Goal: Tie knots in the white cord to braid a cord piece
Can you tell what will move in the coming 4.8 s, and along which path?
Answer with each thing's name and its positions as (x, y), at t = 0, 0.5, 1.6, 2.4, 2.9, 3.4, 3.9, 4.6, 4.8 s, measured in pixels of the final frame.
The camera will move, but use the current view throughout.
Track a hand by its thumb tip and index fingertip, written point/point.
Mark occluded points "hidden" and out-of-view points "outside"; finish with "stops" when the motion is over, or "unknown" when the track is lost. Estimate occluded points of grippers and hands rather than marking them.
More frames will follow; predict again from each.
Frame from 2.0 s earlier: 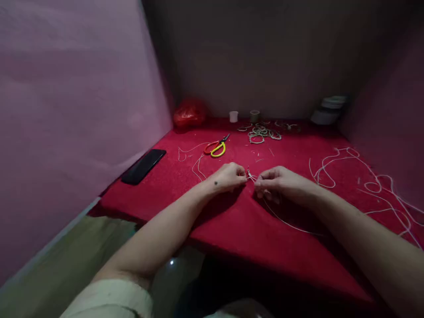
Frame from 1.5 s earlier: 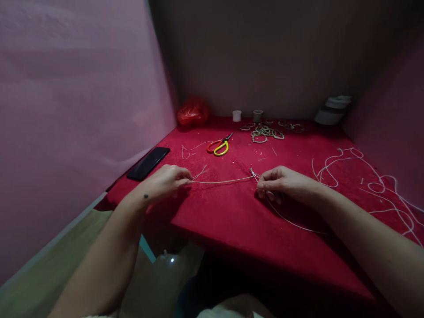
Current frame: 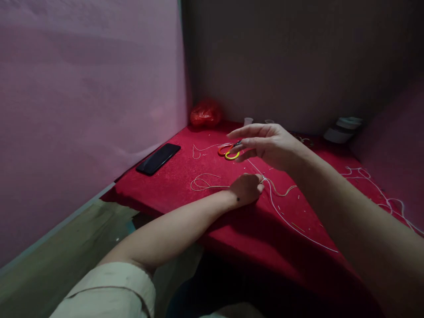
right hand: (243, 147)/(233, 141) (264, 180)/(263, 181) (270, 182)/(265, 188) (265, 183)/(261, 186) (263, 183)/(260, 184) (267, 182)/(265, 183) (274, 174)/(280, 176) (285, 182)/(283, 181) (283, 189)/(283, 190)

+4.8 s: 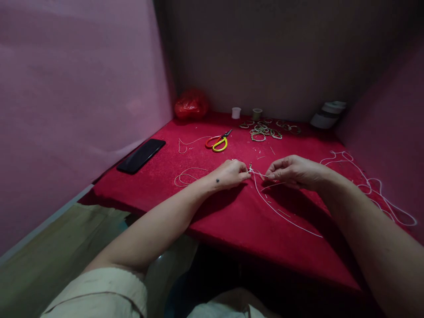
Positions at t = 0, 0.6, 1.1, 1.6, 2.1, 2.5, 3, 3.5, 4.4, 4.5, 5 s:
left hand: (250, 175)/(247, 181) (245, 172)/(245, 179) (244, 173)/(247, 179) (244, 173)/(244, 180) (245, 173)/(242, 179) (251, 170)/(243, 178) (248, 173)/(246, 177) (249, 172)/(246, 177) (248, 173)/(247, 177) (248, 172)/(247, 177) (254, 170)/(245, 172)
right hand: (268, 177)/(269, 178) (261, 170)/(259, 174) (254, 174)/(256, 178) (253, 192)/(253, 196) (257, 171)/(256, 174) (255, 172)/(254, 174) (259, 174)/(258, 175) (253, 172)/(254, 176) stops

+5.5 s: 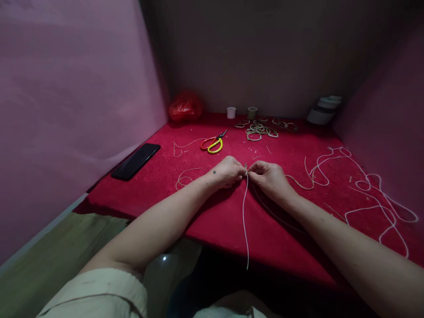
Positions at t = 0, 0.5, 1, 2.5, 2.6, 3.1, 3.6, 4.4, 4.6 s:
right hand: (250, 174)/(248, 175) (250, 174)/(247, 175) (249, 175)/(249, 177) (250, 174)/(248, 176) (250, 174)/(248, 175) (251, 174)/(249, 177) (249, 174)/(249, 176) (252, 178)/(255, 183) (255, 178)/(255, 183)

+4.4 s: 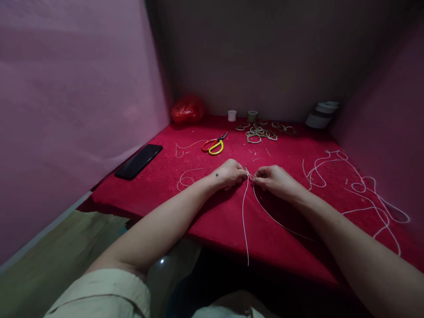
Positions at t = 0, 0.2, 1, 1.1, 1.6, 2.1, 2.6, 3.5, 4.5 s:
white braided cord piece: (248, 174) (248, 174) (248, 179) (249, 179) (252, 178) (252, 175) (253, 181) (252, 182) (252, 174)
left hand: (247, 175)/(242, 179) (246, 177)/(243, 181) (242, 193)/(241, 194) (244, 190)/(243, 194) (247, 176)/(247, 181) (247, 167)/(250, 166) (260, 196)/(256, 202) (254, 179)/(250, 180) (252, 176)/(247, 178)
right hand: (252, 179)/(255, 184) (255, 179)/(255, 184) (254, 183)/(248, 180) (253, 186)/(246, 180) (245, 184)/(248, 192) (254, 176)/(252, 177) (255, 177)/(254, 176) (256, 173)/(255, 174) (256, 173)/(252, 175)

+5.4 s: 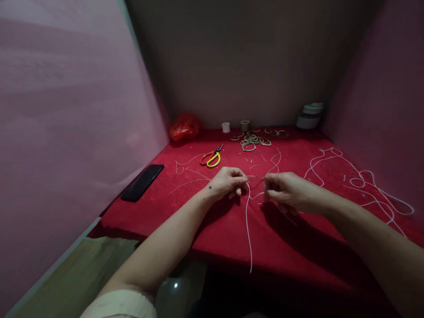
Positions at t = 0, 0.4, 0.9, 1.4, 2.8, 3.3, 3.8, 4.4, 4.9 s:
left hand: (249, 180)/(248, 183) (249, 179)/(247, 184) (244, 168)/(247, 183) (246, 185)/(248, 182) (247, 180)/(248, 184) stops
right hand: (271, 196)/(270, 197) (260, 177)/(262, 177) (255, 167)/(254, 168) (251, 173)/(252, 173) (261, 167)/(260, 166) (251, 170)/(248, 167) (248, 175)/(250, 176) (246, 181)/(252, 186) (257, 177)/(251, 181)

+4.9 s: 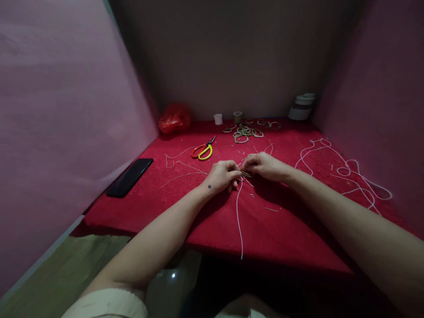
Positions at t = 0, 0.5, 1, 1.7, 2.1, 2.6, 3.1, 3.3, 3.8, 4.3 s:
left hand: (241, 174)/(240, 176) (242, 174)/(240, 175) (240, 166)/(240, 176) (239, 179)/(241, 180) (238, 178)/(238, 179) (237, 182)/(235, 182) (237, 177)/(238, 179) (238, 176)/(239, 178) (236, 194)/(242, 195) (245, 224)/(243, 229)
right hand: (248, 170)/(243, 173) (254, 183)/(253, 186) (260, 156)/(261, 156) (272, 180)/(277, 180) (260, 156)/(264, 155) (257, 157)/(261, 153) (242, 177)/(235, 162) (237, 178)/(233, 165) (236, 175)/(235, 166) (237, 174)/(237, 165)

